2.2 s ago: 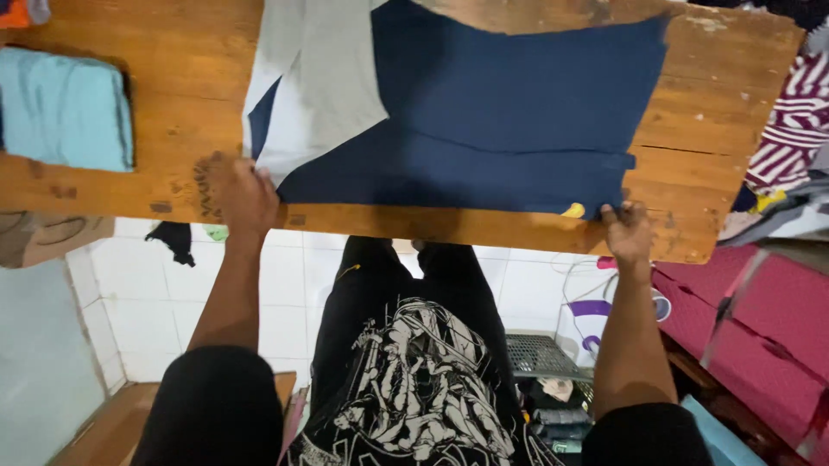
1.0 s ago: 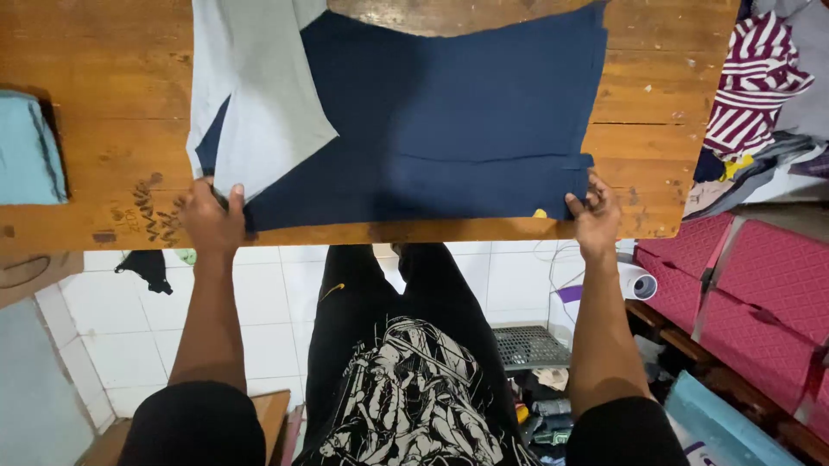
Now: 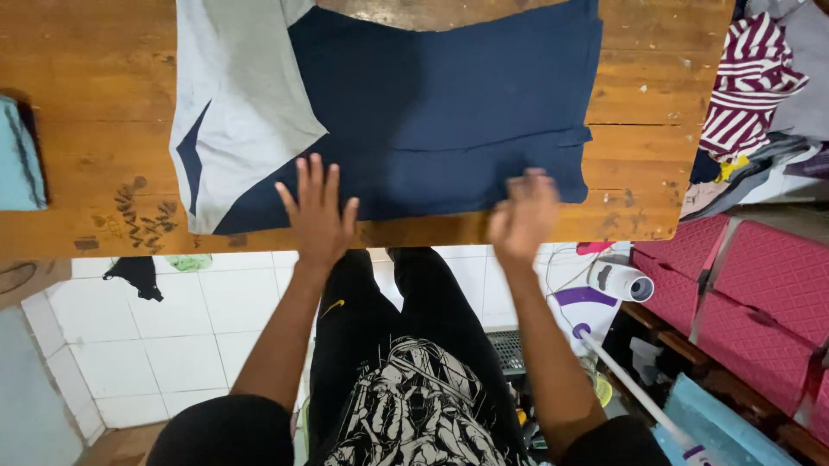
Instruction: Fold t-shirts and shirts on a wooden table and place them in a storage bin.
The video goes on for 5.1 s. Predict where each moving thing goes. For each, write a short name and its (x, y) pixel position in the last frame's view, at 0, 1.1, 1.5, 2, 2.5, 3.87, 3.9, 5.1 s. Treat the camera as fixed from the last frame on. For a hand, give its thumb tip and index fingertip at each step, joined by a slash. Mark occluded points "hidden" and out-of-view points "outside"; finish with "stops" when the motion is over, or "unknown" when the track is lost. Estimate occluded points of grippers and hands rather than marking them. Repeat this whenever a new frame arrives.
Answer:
navy shirt with long grey sleeves: (382, 123) (380, 113) (380, 114) (374, 122) (358, 119) (334, 152) (333, 157) (392, 149)
left hand: (352, 198)/(330, 166) (354, 187)/(300, 152) (261, 188)/(190, 181) (328, 209)/(235, 184) (334, 216)/(249, 197) (313, 217)/(223, 204) (305, 214)/(214, 208) (263, 229)/(267, 223)
right hand: (507, 205)/(517, 180) (480, 182)/(505, 149) (479, 180)/(506, 145) (364, 74)/(363, 64) outside (468, 204)/(440, 207) (471, 216)/(443, 218) (508, 203)/(519, 203)

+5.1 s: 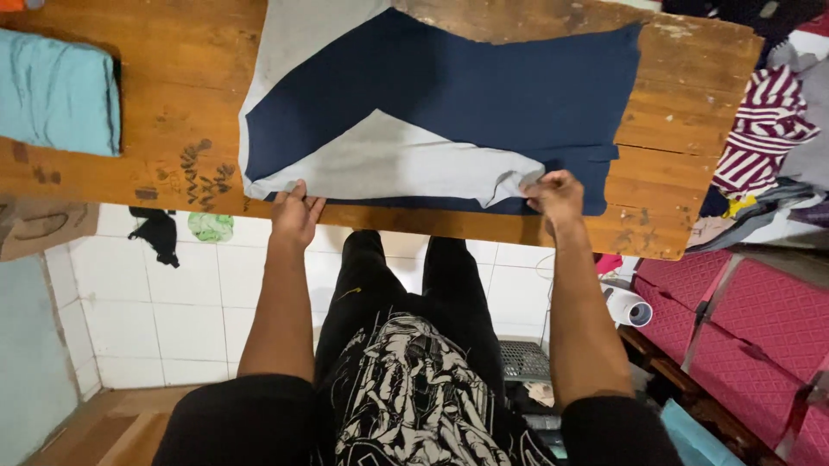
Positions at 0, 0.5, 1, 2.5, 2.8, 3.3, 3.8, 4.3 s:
navy shirt with long grey sleeves: (427, 119) (433, 114) (434, 115) (410, 114) (410, 125) (421, 112) (418, 105) (429, 148)
left hand: (300, 182)/(302, 179) (304, 182)/(307, 181) (302, 177)/(313, 175) (367, 172)/(339, 124) (360, 177)/(334, 134) (286, 2)/outside (259, 1)/(259, 4) (262, 117)/(264, 121)
right hand: (528, 181)/(538, 182) (530, 188)/(543, 156) (535, 194)/(546, 159) (512, 175)/(540, 151) (511, 177)/(535, 155) (564, 63)/(556, 34) (576, 88)/(576, 74) (585, 175)/(588, 159)

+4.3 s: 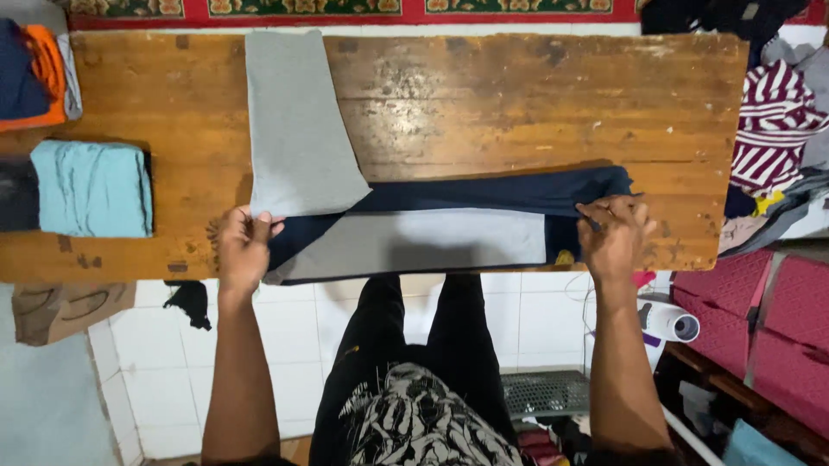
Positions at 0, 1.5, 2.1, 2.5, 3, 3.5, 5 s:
navy shirt with long grey sleeves: (421, 220) (401, 241) (395, 252) (394, 249) (406, 245) (403, 245) (419, 242)
left hand: (267, 213)/(269, 216) (315, 260)/(294, 256) (321, 339)/(304, 334) (325, 335)/(319, 324) (304, 286)/(326, 250) (289, 257)/(305, 249) (287, 218)/(282, 212)
right hand: (579, 224)/(578, 210) (389, 273)/(393, 252) (350, 257)/(356, 244) (383, 324)/(376, 297) (492, 323)/(500, 323) (388, 393)/(374, 412) (507, 252)/(516, 230)

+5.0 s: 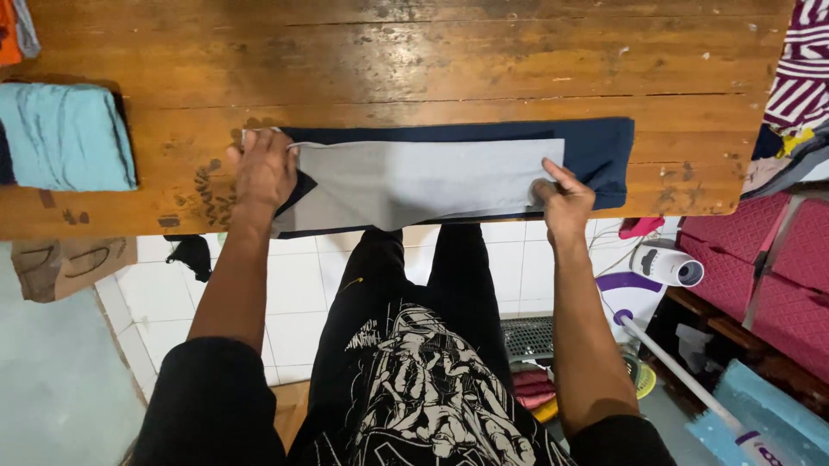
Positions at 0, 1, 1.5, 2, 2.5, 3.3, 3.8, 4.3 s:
navy shirt with long grey sleeves: (440, 175) (443, 181) (450, 163) (447, 140) (448, 140) (452, 138) (438, 143) (407, 146)
left hand: (295, 150)/(290, 145) (420, 194)/(395, 155) (364, 154)/(312, 124) (440, 152)/(419, 109) (452, 164)/(414, 108) (462, 152)/(436, 107) (494, 151)/(493, 85) (450, 129)/(485, 130)
right hand: (536, 185)/(546, 160) (444, 195)/(448, 159) (516, 158)/(539, 121) (527, 138)/(543, 101) (614, 157)/(633, 131) (568, 134)/(599, 105) (600, 140)/(611, 141) (493, 170)/(509, 151)

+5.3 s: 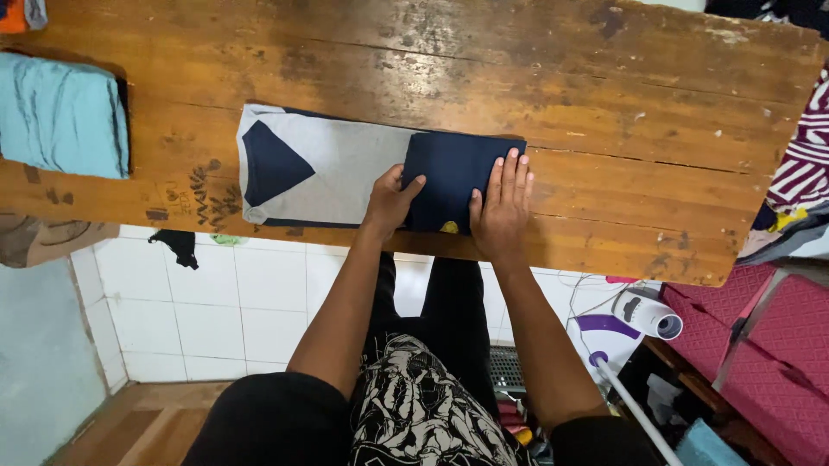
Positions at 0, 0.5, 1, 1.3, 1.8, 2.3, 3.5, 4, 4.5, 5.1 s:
navy shirt with long grey sleeves: (382, 172) (377, 171) (379, 167) (443, 176) (438, 173) (438, 171) (392, 169) (390, 172) (346, 169) (352, 167)
left hand: (424, 177)/(423, 172) (426, 180)/(422, 170) (510, 199)/(506, 178) (636, 240)/(622, 206) (500, 163)/(467, 141) (558, 178)/(545, 154) (449, 175)/(438, 154) (487, 187)/(479, 158) (360, 162)/(377, 159) (374, 160)/(357, 154)
right hand: (476, 191)/(500, 158) (473, 191)/(498, 156) (504, 204)/(518, 179) (592, 205)/(578, 179) (649, 187)/(617, 164) (653, 185)/(617, 162) (500, 184)/(519, 151) (503, 185)/(516, 186) (405, 195)/(415, 157) (402, 193)/(413, 157)

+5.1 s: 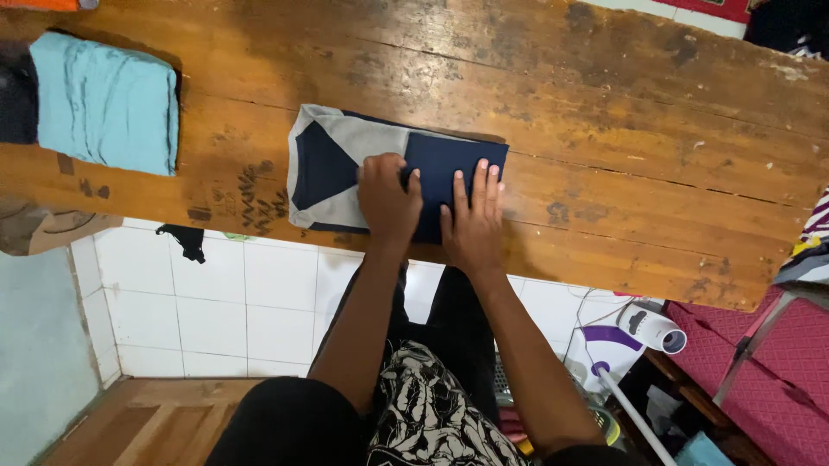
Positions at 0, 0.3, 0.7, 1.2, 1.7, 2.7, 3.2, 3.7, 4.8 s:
navy shirt with long grey sleeves: (395, 177) (402, 182) (412, 185) (395, 183) (395, 177) (405, 177) (381, 175) (313, 334) outside
left hand: (418, 172)/(401, 164) (442, 189)/(428, 147) (455, 188)/(437, 146) (357, 180)/(386, 171) (363, 165)/(352, 138) (393, 180)/(394, 144) (383, 206)/(396, 185) (288, 297)/(301, 257) outside
right hand: (443, 207)/(459, 172) (451, 202)/(472, 169) (493, 200)/(497, 202) (406, 206)/(417, 197) (396, 191)/(420, 154) (410, 186)/(430, 149) (389, 220)/(406, 205) outside outside

